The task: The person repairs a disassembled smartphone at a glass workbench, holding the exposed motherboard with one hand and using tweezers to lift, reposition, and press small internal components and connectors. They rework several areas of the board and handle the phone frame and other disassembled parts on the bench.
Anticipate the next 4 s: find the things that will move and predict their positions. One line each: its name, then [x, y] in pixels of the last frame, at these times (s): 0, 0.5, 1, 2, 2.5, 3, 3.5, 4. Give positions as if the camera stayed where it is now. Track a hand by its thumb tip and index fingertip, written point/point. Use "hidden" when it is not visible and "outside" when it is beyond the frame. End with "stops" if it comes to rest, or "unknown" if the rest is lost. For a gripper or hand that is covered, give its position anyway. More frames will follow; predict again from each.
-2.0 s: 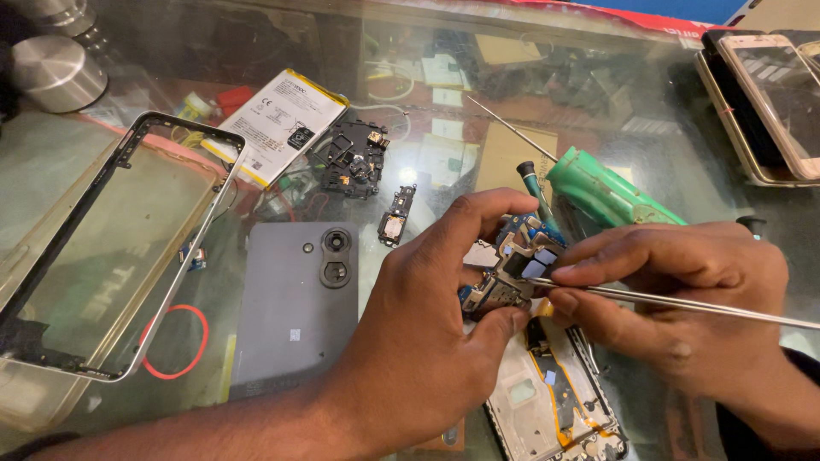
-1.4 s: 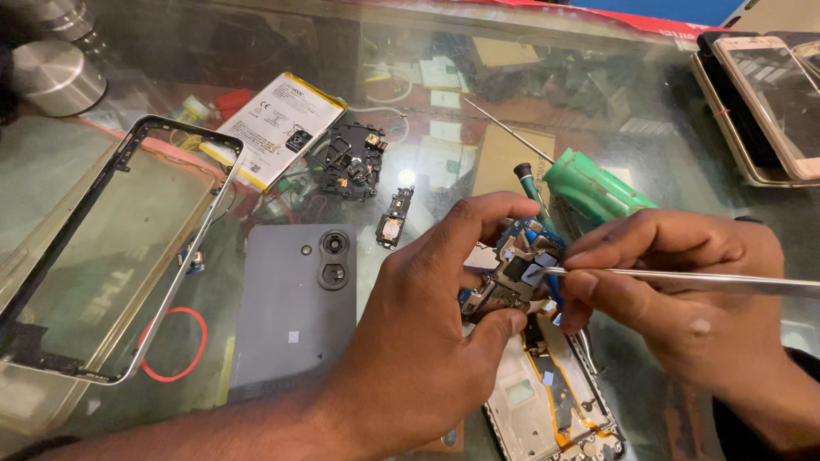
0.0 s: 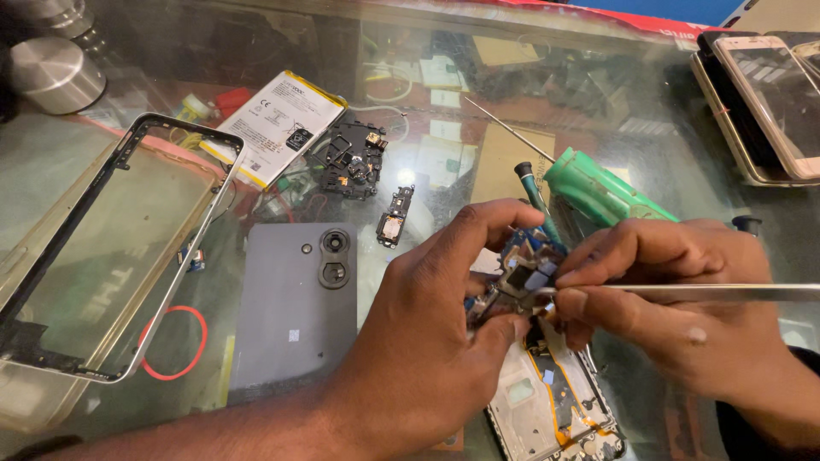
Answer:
blue phone motherboard: [519, 275] [511, 266] [502, 260] [513, 272] [517, 252] [533, 253] stops
curved metal tweezers: [685, 293] [696, 271] [695, 258] [684, 277] [704, 258] [699, 281] [703, 275] [709, 258]
left hand: [515, 323]/[532, 219] [515, 311]/[525, 203] [500, 280]/[516, 207] [488, 284]/[528, 214] [513, 270]/[511, 241] [507, 270]/[500, 254] [502, 257]/[491, 236] [480, 214]/[482, 196]
right hand: [578, 297]/[577, 292] [609, 268]/[611, 249] [613, 244]/[621, 211] [570, 265]/[579, 216] [593, 239]/[610, 205] [582, 270]/[602, 226] [589, 266]/[611, 222] [608, 249]/[614, 210]

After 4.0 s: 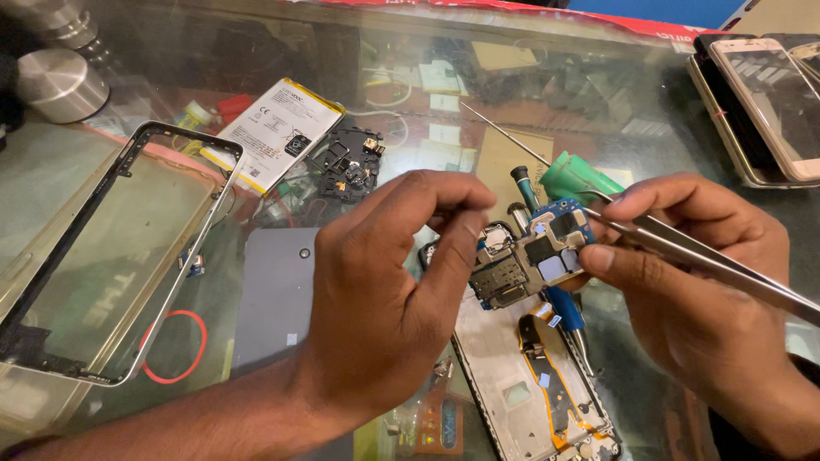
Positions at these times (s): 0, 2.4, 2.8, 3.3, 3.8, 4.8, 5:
blue phone motherboard: [532, 256] [525, 262] [519, 259] [518, 261] [518, 267] [520, 276] [519, 278]
curved metal tweezers: [705, 260] hidden [713, 285] [688, 304] [682, 324] [684, 316] [682, 314]
left hand: [475, 218]/[478, 200] [524, 301]/[521, 207] [526, 301]/[511, 206] [528, 307]/[527, 199] [525, 312]/[525, 215] [521, 319]/[531, 226] [521, 321]/[529, 229]
right hand: [605, 252]/[610, 213] [819, 329]/[808, 302] [630, 281]/[636, 238] [606, 300]/[612, 255] [587, 292]/[591, 256] stops

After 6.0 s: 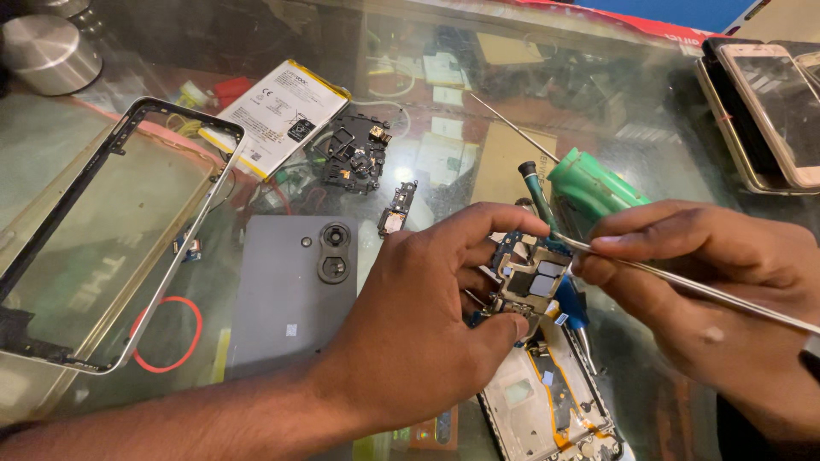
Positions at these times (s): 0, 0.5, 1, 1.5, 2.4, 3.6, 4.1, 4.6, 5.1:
curved metal tweezers: [692, 286] [684, 315] [678, 311] [704, 282] [683, 297] [677, 342] [684, 305] [684, 335] [689, 346]
left hand: [524, 321]/[541, 231] [519, 320]/[535, 232] [520, 323]/[535, 232] [519, 323]/[537, 234] [519, 321]/[535, 235] [521, 326]/[537, 231] [533, 324]/[538, 225] [534, 331]/[536, 225] [537, 332]/[545, 231]
right hand: [594, 268]/[605, 248] [589, 296]/[590, 268] [579, 285]/[587, 264] [620, 265]/[630, 243] [598, 287]/[598, 265] [573, 300]/[585, 272] [569, 274]/[590, 251] [563, 285]/[588, 257] [574, 297]/[596, 270]

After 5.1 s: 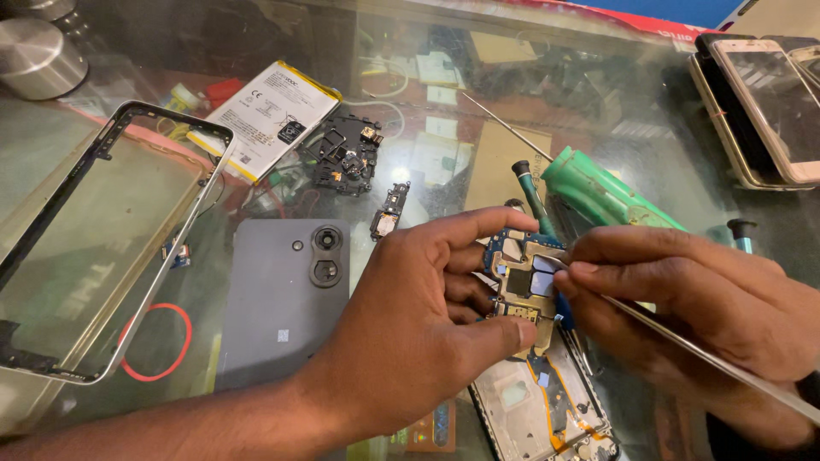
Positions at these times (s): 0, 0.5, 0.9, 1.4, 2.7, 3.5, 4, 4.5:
curved metal tweezers: [685, 344] [693, 300] [684, 334] [677, 333] [676, 327] [697, 315] [680, 325] [681, 318]
left hand: [533, 333]/[540, 231] [534, 348]/[545, 253] [527, 345]/[539, 243] [526, 346]/[538, 248] [529, 344]/[542, 242] stops
right hand: [569, 297]/[591, 270] [594, 282]/[627, 248] [575, 315]/[596, 269] [574, 311]/[588, 276] [577, 305]/[590, 283] [581, 278]/[612, 271] [581, 310]/[601, 287] [571, 301]/[589, 282]

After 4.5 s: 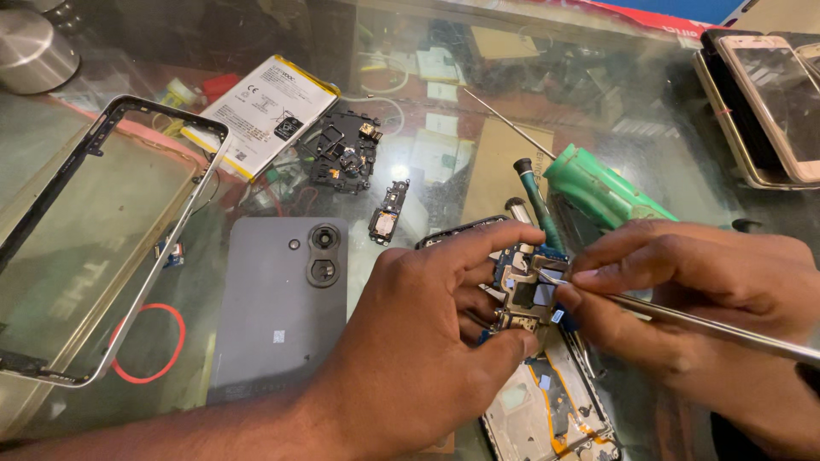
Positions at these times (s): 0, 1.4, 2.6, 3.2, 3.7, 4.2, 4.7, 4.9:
blue phone motherboard: [528, 297] [529, 300] [525, 296] [523, 298] [531, 300] [535, 315] [537, 320] [538, 321]
curved metal tweezers: [685, 320] [679, 331] [687, 338] [693, 316] [688, 314] [688, 342] [687, 354] [686, 357]
left hand: [528, 339]/[542, 240] [520, 343]/[537, 246] [543, 347]/[532, 240] [498, 265]/[529, 243] [516, 303]/[532, 241] [540, 318]/[533, 253] [537, 316]/[535, 266] [544, 320]/[553, 256]
right hand: [573, 301]/[592, 283] [581, 326]/[585, 300] [602, 332]/[595, 282] [601, 304]/[597, 277] [596, 315]/[590, 292] [569, 310]/[588, 293] [561, 314]/[579, 295] [559, 310]/[584, 296]

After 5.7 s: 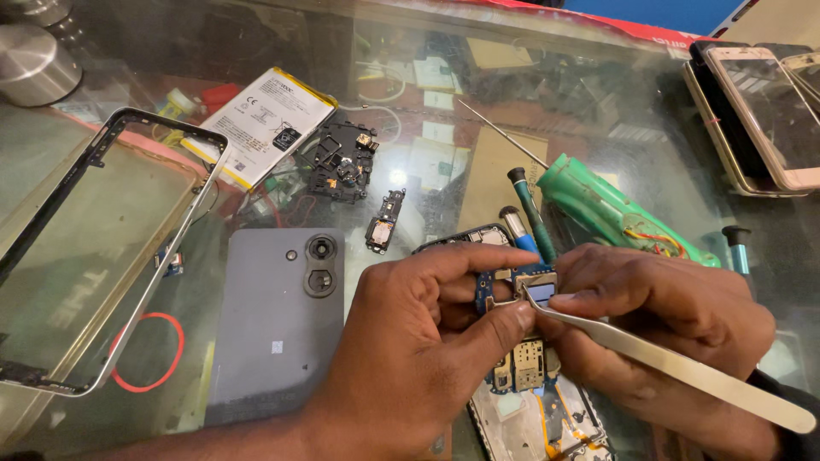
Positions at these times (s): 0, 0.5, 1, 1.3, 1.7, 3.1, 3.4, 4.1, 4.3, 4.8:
blue phone motherboard: [520, 327] [519, 315] [524, 318] [523, 320] [520, 324] [516, 323] [505, 332] [504, 332] [501, 328] [502, 324]
curved metal tweezers: [669, 362] [673, 348] [674, 350] [674, 340] [674, 332] [682, 327] [689, 288] [674, 323] [675, 324] [678, 316]
left hand: [527, 311]/[535, 261] [522, 321]/[531, 257] [523, 317]/[539, 264] [526, 316]/[537, 264] [525, 316]/[540, 263] [520, 318]/[536, 270] [511, 299]/[521, 277] [495, 318]/[525, 277] [509, 301]/[528, 274] [505, 278]/[525, 272]
right hand: [542, 316]/[569, 299] [564, 319]/[574, 292] [551, 320]/[568, 299] [555, 317]/[571, 298] [555, 308]/[570, 302] [577, 300]/[587, 295] [604, 251]/[580, 212] [550, 289]/[556, 263] stops

